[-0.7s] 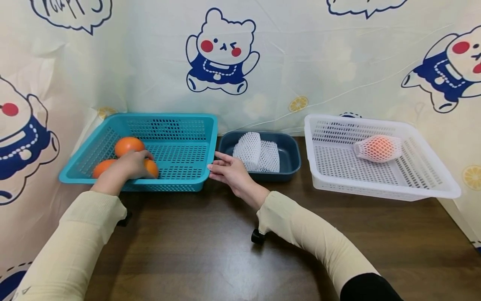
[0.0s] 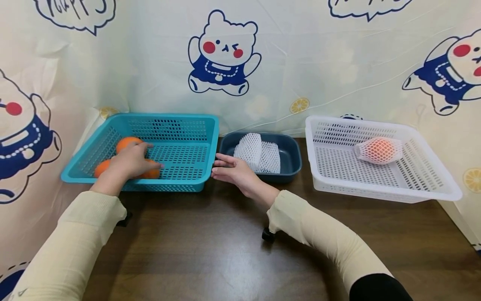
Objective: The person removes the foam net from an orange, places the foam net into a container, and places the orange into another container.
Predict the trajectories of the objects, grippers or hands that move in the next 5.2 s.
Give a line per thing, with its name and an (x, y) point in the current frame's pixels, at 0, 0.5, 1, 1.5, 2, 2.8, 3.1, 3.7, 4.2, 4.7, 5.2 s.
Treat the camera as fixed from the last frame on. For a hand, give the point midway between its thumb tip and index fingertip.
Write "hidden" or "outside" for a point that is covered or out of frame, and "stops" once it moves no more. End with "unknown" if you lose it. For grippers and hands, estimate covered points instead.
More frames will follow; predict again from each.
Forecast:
left hand: (150, 155) (157, 146) (175, 143) (203, 150) (232, 153) (267, 155) (279, 158) (296, 163) (304, 163) (309, 163) (309, 163)
right hand: (207, 162) (213, 164) (232, 163) (260, 161) (289, 155) (322, 142) (335, 138) (360, 138) (369, 143) (372, 147) (374, 150)

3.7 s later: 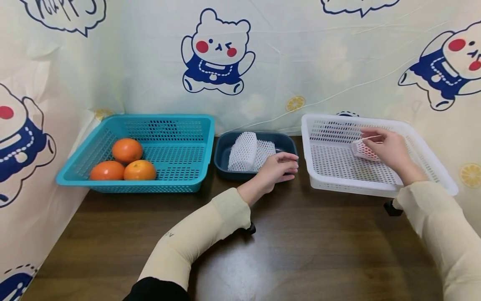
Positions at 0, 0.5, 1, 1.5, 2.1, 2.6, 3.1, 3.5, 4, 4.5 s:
deep-colored orange: (374, 148) (375, 148) (376, 148) (375, 149) (377, 156) (376, 159) (379, 162) (378, 162) (379, 154) (373, 150)
white foam net: (366, 149) (370, 148) (371, 147) (371, 147) (374, 155) (372, 157) (374, 161) (376, 161) (378, 153) (373, 150)
left hand: (292, 162) (300, 162) stops
right hand: (356, 135) (366, 140) (369, 144) (370, 147) (374, 152) (369, 153) (368, 164) (368, 162) (367, 153) (358, 150)

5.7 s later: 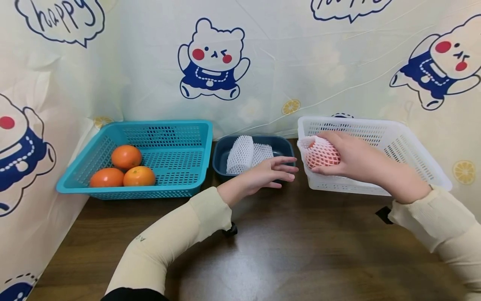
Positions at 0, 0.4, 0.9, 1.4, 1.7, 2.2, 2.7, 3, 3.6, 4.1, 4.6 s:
deep-colored orange: (324, 156) (303, 169) (292, 180) (277, 194) (271, 199) (267, 204) (269, 207) (268, 208) stops
white foam net: (319, 155) (300, 168) (289, 180) (275, 193) (269, 198) (266, 202) stops
left hand: (288, 168) (274, 174) (263, 182) (258, 187) (255, 192) (254, 196) (253, 196) (251, 195) (257, 199) stops
right hand: (308, 153) (288, 165) (275, 178) (262, 191) (258, 197) (255, 202) (258, 202) (260, 203) (264, 204) (261, 202) (264, 200)

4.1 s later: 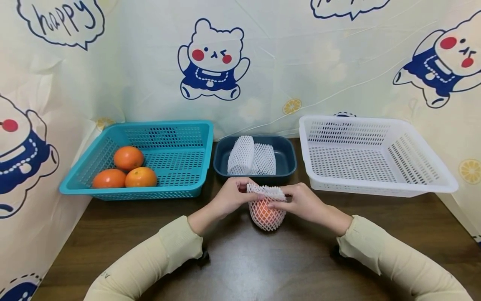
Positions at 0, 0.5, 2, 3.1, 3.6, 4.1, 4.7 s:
white foam net: (267, 206) (266, 203) (267, 193) (268, 165) (269, 153) (265, 153) (261, 156)
left hand: (255, 195) (257, 196) (259, 198) (262, 208) (261, 216) stops
right hand: (262, 202) (265, 200) (266, 196) (268, 163) (271, 147) (269, 144) (260, 154)

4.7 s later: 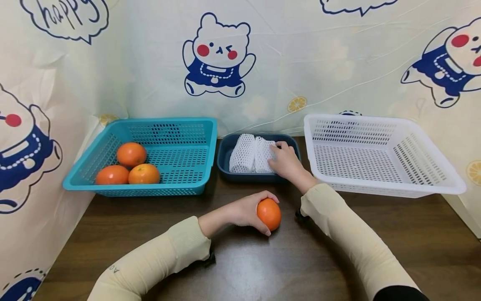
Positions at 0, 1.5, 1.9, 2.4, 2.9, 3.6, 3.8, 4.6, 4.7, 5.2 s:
deep-colored orange: (267, 215) (265, 216) (261, 211) (257, 204) (248, 197) (220, 182) (213, 178) (189, 161) (186, 159) (174, 151)
left hand: (267, 217) (266, 217) (262, 214) (259, 206) (249, 197) (223, 180) (215, 175) (189, 156) (186, 153) (171, 141)
right hand: (263, 152) (263, 150) (264, 152) (263, 154) (259, 160) (252, 165) (249, 168) (223, 170) (220, 171) (210, 172)

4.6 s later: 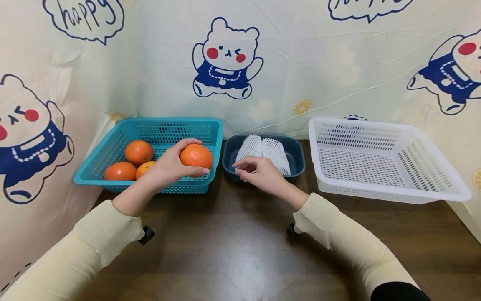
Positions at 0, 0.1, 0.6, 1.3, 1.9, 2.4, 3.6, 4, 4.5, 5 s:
deep-colored orange: (196, 160) (193, 158) (181, 149) (177, 149) (171, 148) (168, 150) (165, 154) (166, 155) (167, 156) hidden
left hand: (197, 155) (193, 152) (179, 140) (176, 141) (169, 140) (166, 143) (165, 152) stops
right hand: (228, 170) (225, 171) (216, 172) (209, 166) stops

